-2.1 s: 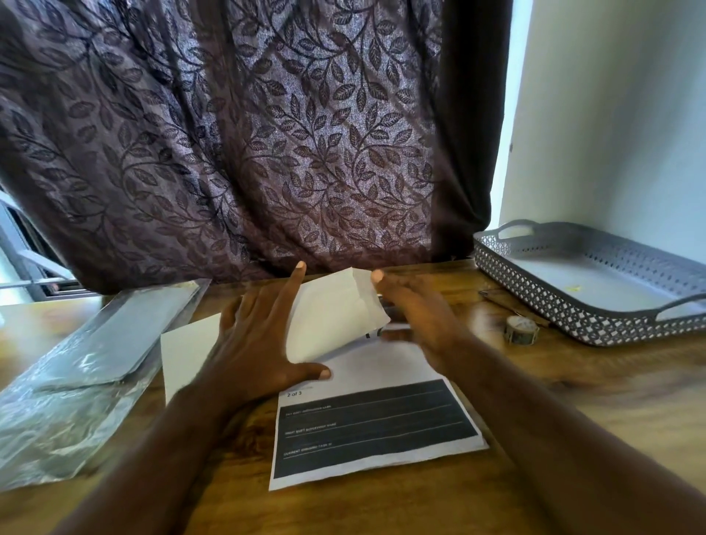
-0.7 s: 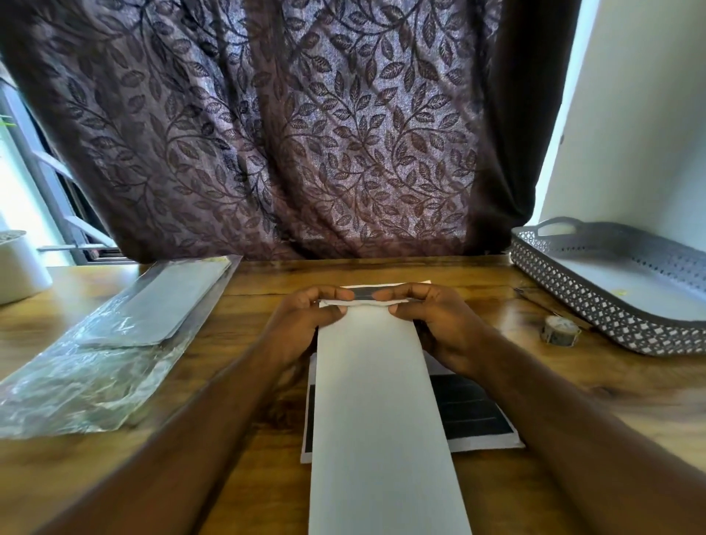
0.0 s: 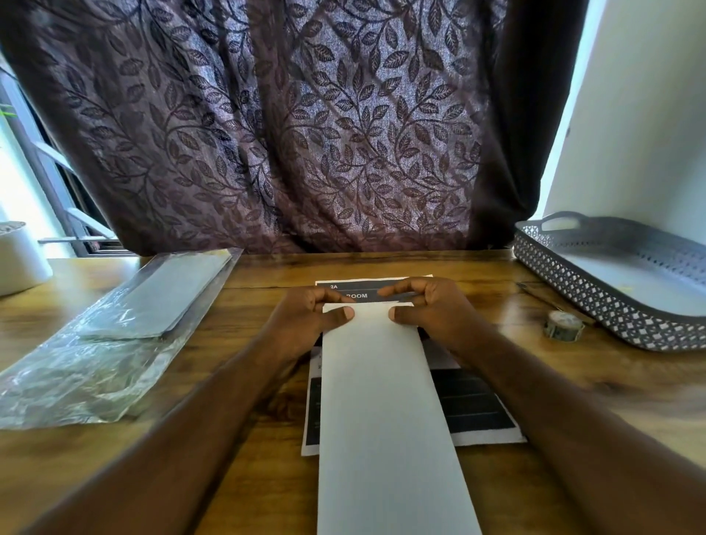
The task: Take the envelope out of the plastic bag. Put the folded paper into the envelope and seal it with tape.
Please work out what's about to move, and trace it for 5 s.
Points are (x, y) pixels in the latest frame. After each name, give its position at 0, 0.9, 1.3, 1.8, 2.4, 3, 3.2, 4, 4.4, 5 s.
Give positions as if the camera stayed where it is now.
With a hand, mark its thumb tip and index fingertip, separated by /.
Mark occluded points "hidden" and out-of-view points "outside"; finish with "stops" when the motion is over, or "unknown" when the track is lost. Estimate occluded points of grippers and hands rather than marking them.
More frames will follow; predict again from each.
white envelope: (384, 408) (377, 409) (362, 388) (389, 383) (423, 378) (418, 397) stops
small roll of patterned tape: (564, 325) (564, 325) (564, 325) (564, 325) (564, 325) (564, 325) (556, 323) (528, 312) (441, 323) (431, 327)
left hand: (352, 309)/(351, 306) (339, 301)/(347, 303) (347, 298)/(365, 309) unknown
right hand: (390, 312)/(381, 297) (398, 308)/(392, 311) (419, 300)/(413, 301) (400, 268)/(384, 273) (418, 302)/(414, 305) (463, 299)/(458, 310) (551, 297)/(543, 297) (507, 323)/(525, 288) (440, 340)/(444, 296) (432, 350)/(433, 301)

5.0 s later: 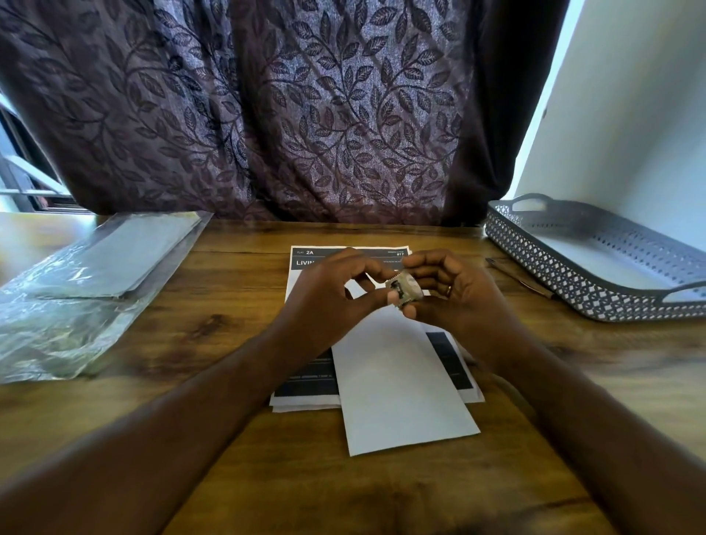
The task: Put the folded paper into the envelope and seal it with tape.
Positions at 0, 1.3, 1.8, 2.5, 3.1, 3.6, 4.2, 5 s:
small roll of patterned tape: (405, 289) (513, 288) stops
small piece of patterned tape: hidden (375, 277) (376, 278) (406, 258) (378, 272) stops
left hand: (394, 294)/(391, 272) (359, 270)/(363, 273) (362, 271)/(364, 279) (358, 267)/(359, 261) (382, 290)/(362, 262) (377, 287)/(374, 263) stops
right hand: (404, 313)/(408, 266) (507, 298)/(509, 261) (465, 265)/(469, 254) (413, 255)/(409, 265) (377, 264)/(391, 273) (371, 267)/(386, 268) (380, 270)/(394, 270) (368, 265)/(393, 261)

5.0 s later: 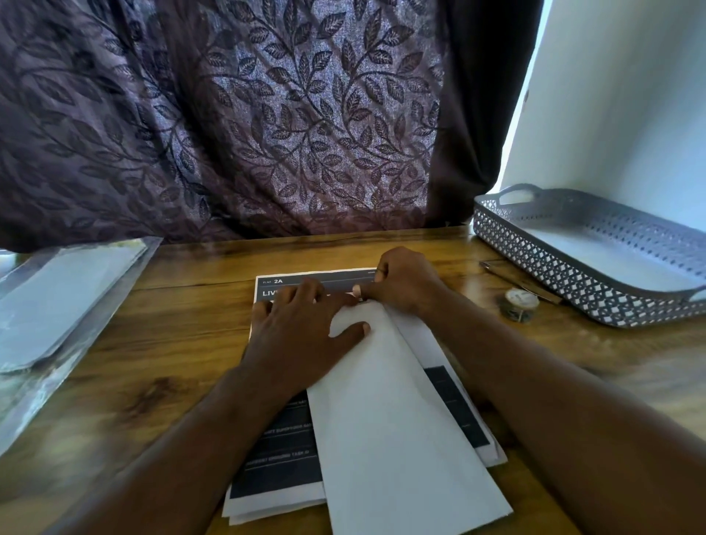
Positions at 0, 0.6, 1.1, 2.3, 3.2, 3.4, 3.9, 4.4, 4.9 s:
white envelope: (382, 406) (382, 406) (382, 406) (376, 381) (379, 380) (393, 385) (382, 325) (615, 199) (607, 243)
small piece of patterned tape: (360, 299) (364, 300) (365, 300) (361, 279) (401, 270) (421, 270) (339, 207) (570, 108) (564, 175)
left hand: (368, 321)/(353, 291) (369, 322)/(354, 294) (372, 324)/(358, 301) (329, 287)/(309, 247) (340, 285)/(340, 275) (378, 325)/(381, 311) (326, 266)/(329, 260) (525, 285)/(512, 278) (604, 377)/(551, 308)
right hand: (350, 288)/(378, 279) (372, 298)/(375, 286) (368, 284)/(384, 281) (359, 277)/(362, 275) (402, 257)/(395, 273) (424, 256)/(415, 277) (453, 362)/(445, 347) (705, 246)/(684, 225) (675, 242)/(667, 236)

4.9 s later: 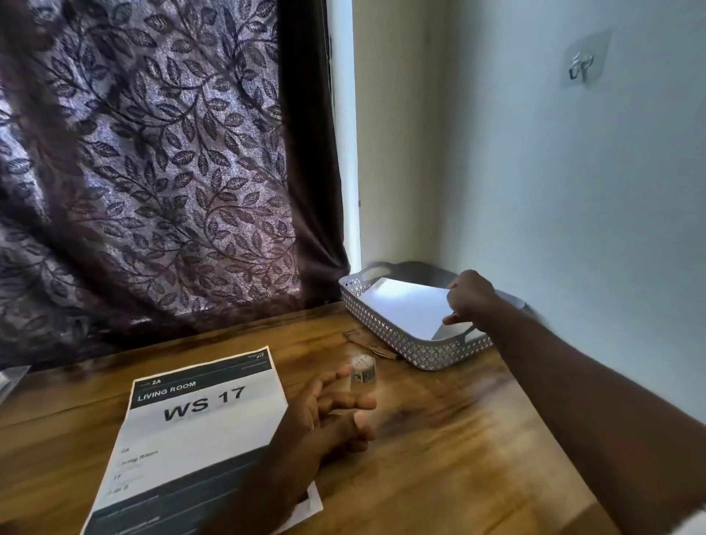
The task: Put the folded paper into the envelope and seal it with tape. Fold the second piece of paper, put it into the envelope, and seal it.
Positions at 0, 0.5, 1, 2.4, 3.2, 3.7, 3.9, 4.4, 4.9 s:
white envelope: (414, 307) (400, 315) stops
small piece of patterned tape: (368, 266) (383, 297) (383, 297) hidden hidden hidden hidden hidden hidden
black-and-white sheet printed WS 17: (199, 436) (199, 436) (199, 436) (199, 436) (193, 447) (182, 434) (178, 440) (181, 448) (182, 464)
left hand: (370, 417)/(351, 370) (369, 420)/(352, 369) (384, 425)/(365, 370) (151, 425)/(144, 403) (146, 424)/(131, 389) (117, 390)/(110, 381) (112, 396)/(122, 391) (99, 399)/(111, 393) (127, 404)/(131, 390)
right hand: (452, 300)/(452, 295) (443, 310)/(448, 305) (401, 333)/(399, 327) (264, 361)/(269, 353) (261, 350)/(263, 348) (262, 344)/(258, 338) (257, 345)/(253, 339) (260, 361)/(247, 358) (250, 365)/(247, 355)

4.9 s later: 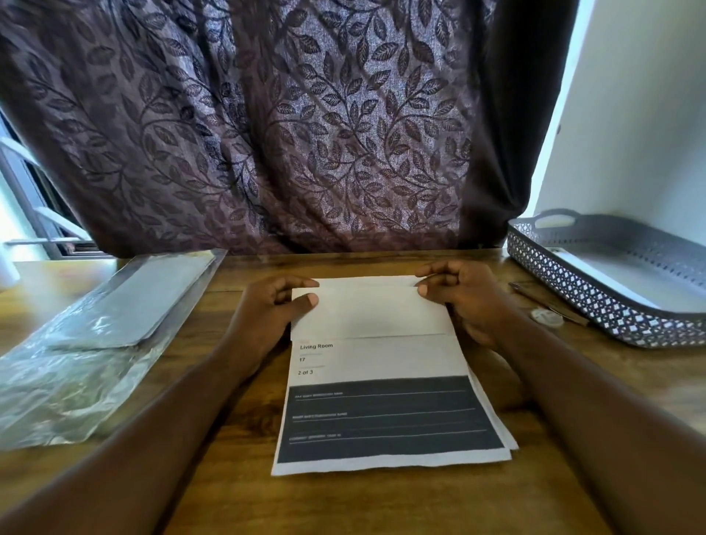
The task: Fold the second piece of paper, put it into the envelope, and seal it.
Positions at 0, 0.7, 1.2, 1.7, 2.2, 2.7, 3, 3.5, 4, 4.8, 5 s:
black-and-white sheet printed WS 17: (378, 364) (382, 377) (371, 364) (312, 367) (336, 346) (361, 342) (366, 323) (367, 334) (369, 337) (358, 340) (355, 337)
left hand: (315, 297)/(317, 286) (329, 293)/(335, 299) (311, 289)/(316, 292) (341, 288)/(343, 284) (304, 277)/(301, 281) (285, 277)/(287, 283) (296, 277)/(305, 278) (285, 280)/(305, 284) (313, 296)/(317, 288) (310, 290)/(314, 287) (307, 289)/(311, 285)
right hand: (420, 290)/(417, 279) (371, 295)/(373, 298) (416, 293)/(419, 294) (362, 289)/(364, 290) (403, 278)/(404, 280) (417, 278)/(423, 281) (423, 284)/(420, 275) (429, 286)/(415, 286) (411, 290)/(408, 275) (405, 296)/(404, 297) (415, 295)/(408, 297)

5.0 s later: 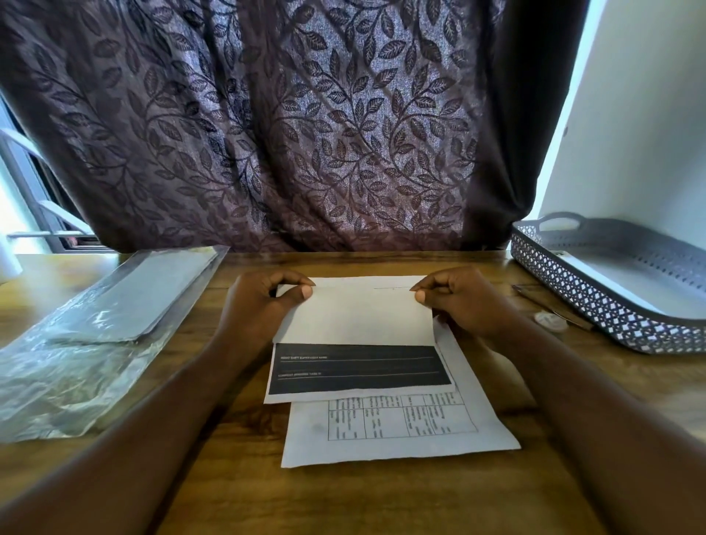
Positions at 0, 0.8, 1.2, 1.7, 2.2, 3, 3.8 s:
black-and-white sheet printed WS 17: (356, 336) (354, 321) (361, 321) (352, 285) (361, 267) (411, 251) (364, 263)
left hand: (309, 287)/(313, 284) (303, 277)/(307, 279) (289, 273)/(297, 274) (287, 277)/(296, 277) (267, 250)/(300, 264) (340, 282)/(343, 265) (304, 277)/(311, 271)
right hand: (417, 295)/(410, 298) (409, 273)/(408, 274) (427, 272)/(424, 275) (437, 267)/(424, 264) (423, 273)/(416, 262) (350, 284)/(336, 283) (431, 257)/(419, 260)

